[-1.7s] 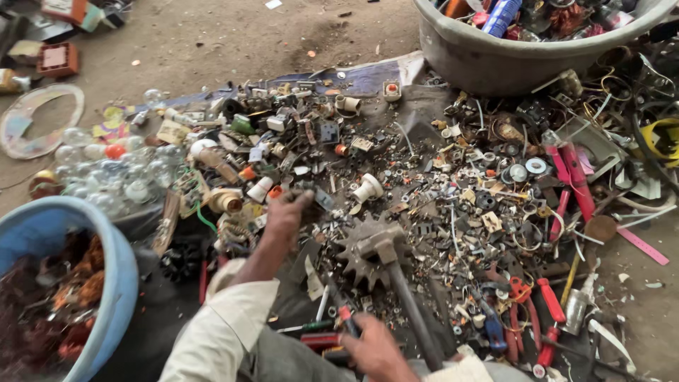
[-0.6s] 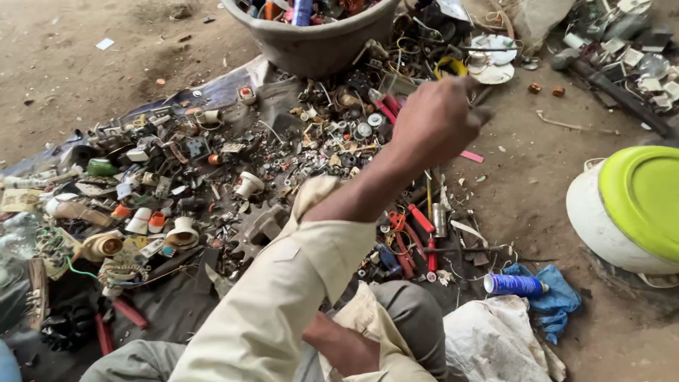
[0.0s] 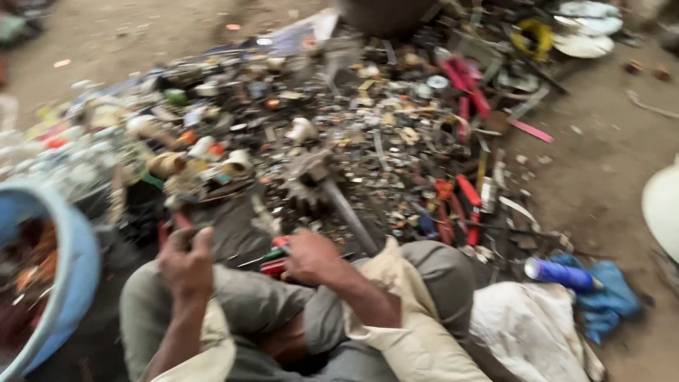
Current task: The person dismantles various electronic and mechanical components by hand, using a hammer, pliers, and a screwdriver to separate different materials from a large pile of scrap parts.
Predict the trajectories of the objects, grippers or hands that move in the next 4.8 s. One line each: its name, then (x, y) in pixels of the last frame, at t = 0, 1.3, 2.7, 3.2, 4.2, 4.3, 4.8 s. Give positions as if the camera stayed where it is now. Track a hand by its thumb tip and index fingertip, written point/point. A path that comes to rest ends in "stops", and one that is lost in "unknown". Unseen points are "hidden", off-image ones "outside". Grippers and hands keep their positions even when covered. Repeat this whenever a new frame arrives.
pliers with red and black handles: (278, 243) (289, 248) (300, 219) (303, 222) (286, 234) (279, 232) (286, 235)
short gray and orange screwdriver: hidden (287, 275) (287, 275) (287, 275) (287, 275) (287, 275) (290, 248)
small metal electrical component: hidden (245, 116) (291, 208) (293, 211) (230, 196) (233, 194) (238, 193)
left hand: (208, 226)/(199, 226) (244, 127)/(248, 129) (274, 206)/(287, 200) (280, 209)/(293, 207) (220, 185)/(229, 178) (225, 185)/(238, 179) (225, 177)/(244, 180)
right hand: (287, 260)/(285, 253) (300, 266)/(303, 257) (308, 210)/(292, 207) (304, 214)/(294, 214) (300, 239)/(303, 231) (296, 261)/(304, 251) (296, 275)/(291, 269)

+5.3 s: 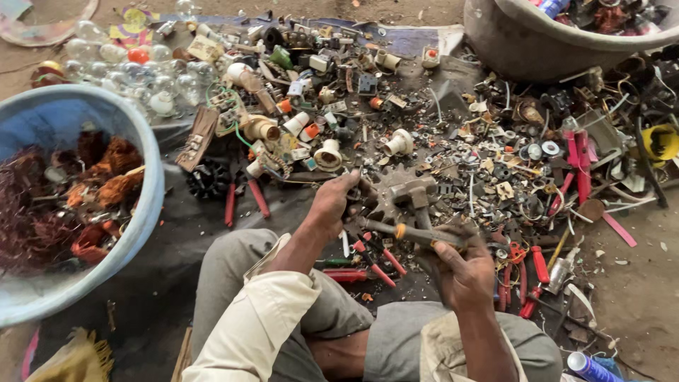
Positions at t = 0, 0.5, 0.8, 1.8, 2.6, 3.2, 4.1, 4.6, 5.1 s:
short gray and orange screwdriver: (408, 232) (393, 232) (396, 234) (397, 241) (394, 248) (391, 242) (362, 250) stops
small metal electrical component: (358, 193) (359, 193) (361, 190) (365, 195) (367, 203) (363, 192) (352, 177) (331, 167) (322, 165)
left hand: (354, 171)/(365, 185) (362, 172)/(369, 187) (358, 172)/(367, 187) (369, 179)/(375, 195) (375, 191)/(372, 208) (367, 181)/(370, 198) (346, 161)/(357, 173) (325, 145)/(339, 156) (318, 146)/(329, 156)
right hand: (440, 245)/(450, 229) (418, 244)/(408, 231) (399, 250)/(401, 235) (419, 242)/(408, 249) (401, 258)/(397, 244) (398, 252)/(394, 244) (567, 283)/(567, 280) (579, 348)/(586, 347) (490, 247)/(496, 240)

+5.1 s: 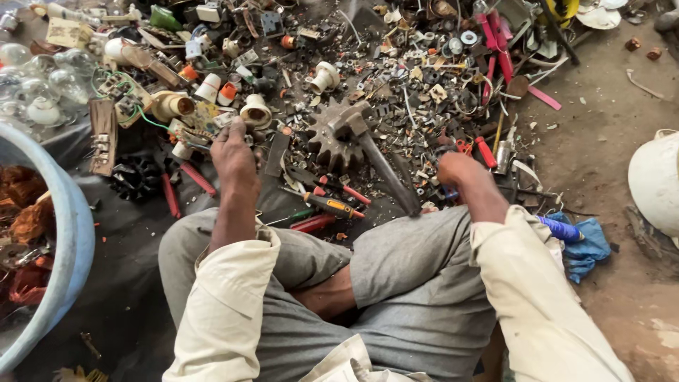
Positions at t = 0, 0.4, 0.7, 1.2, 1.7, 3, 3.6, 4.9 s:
long screwdriver with blue and red handle: (447, 183) (444, 173) (443, 167) (510, 170) (387, 239) (384, 243) (389, 248) (369, 268)
small metal electrical component: (246, 138) (257, 137) (260, 137) (259, 144) (265, 146) (267, 145) (272, 151) (278, 164)
left hand: (235, 119)/(251, 126) (250, 120)/(263, 128) (251, 120)/(264, 128) (249, 127)/(263, 138) (254, 126)/(272, 141) (264, 126)/(279, 144) (268, 132)/(284, 155) (279, 144)/(283, 167)
right hand: (434, 171)/(438, 164) (434, 182)/(448, 172) (436, 176)/(456, 163) (520, 214)/(540, 182) (411, 273)/(414, 257) (407, 275)/(409, 258) (424, 275)/(410, 267) (407, 285)/(400, 301)

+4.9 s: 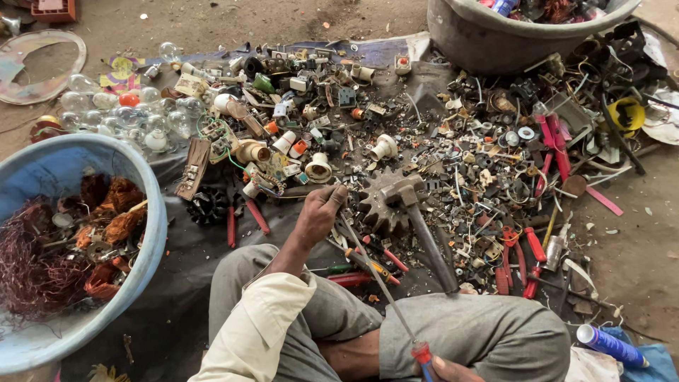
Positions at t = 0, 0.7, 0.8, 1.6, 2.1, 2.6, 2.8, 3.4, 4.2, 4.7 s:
long screwdriver with blue and red handle: (404, 324) (401, 321) (404, 324) (419, 298) (378, 255) (407, 258) (414, 285) (406, 293) (419, 306) (420, 306)
small metal electrical component: (338, 204) (338, 203) (340, 206) (331, 185) (347, 186) (330, 178) (326, 175) (328, 177) (337, 194) (339, 196)
left hand: (343, 186)/(342, 207) (344, 188)/(343, 206) (346, 189)/(342, 210) (318, 172)/(336, 187) (359, 196)/(356, 170) (340, 185)/(338, 167) (312, 161)/(334, 172) (323, 164)/(337, 177) (340, 177)/(345, 194) (342, 180)/(341, 197)
right hand: (443, 351)/(433, 368) (427, 353)/(419, 358) (426, 352)/(418, 354) (444, 328)/(433, 332) (383, 279)/(394, 270) (410, 281)/(409, 277) (431, 322)/(427, 308) (424, 330)/(424, 320) (448, 339)/(434, 345) (435, 344)/(433, 334)

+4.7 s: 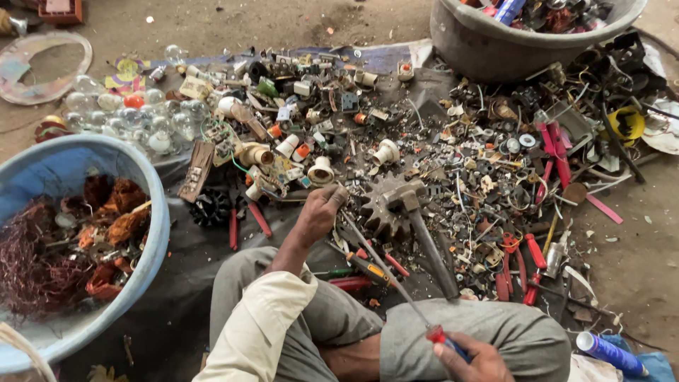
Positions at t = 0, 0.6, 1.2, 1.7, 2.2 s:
long screwdriver with blue and red handle: (420, 314) (431, 315) (414, 316) (424, 317) (356, 261)
small metal electrical component: (339, 204) (342, 208) (338, 206) (343, 211) (347, 191)
left hand: (343, 188)/(341, 205) (347, 193)/(347, 205) (342, 191)/(342, 200) (347, 198)/(345, 209) (351, 206)/(354, 176)
right hand: (435, 353)/(434, 343) (457, 341)/(447, 335) (432, 342)/(425, 338) (438, 338)/(430, 336) (377, 291)/(374, 264)

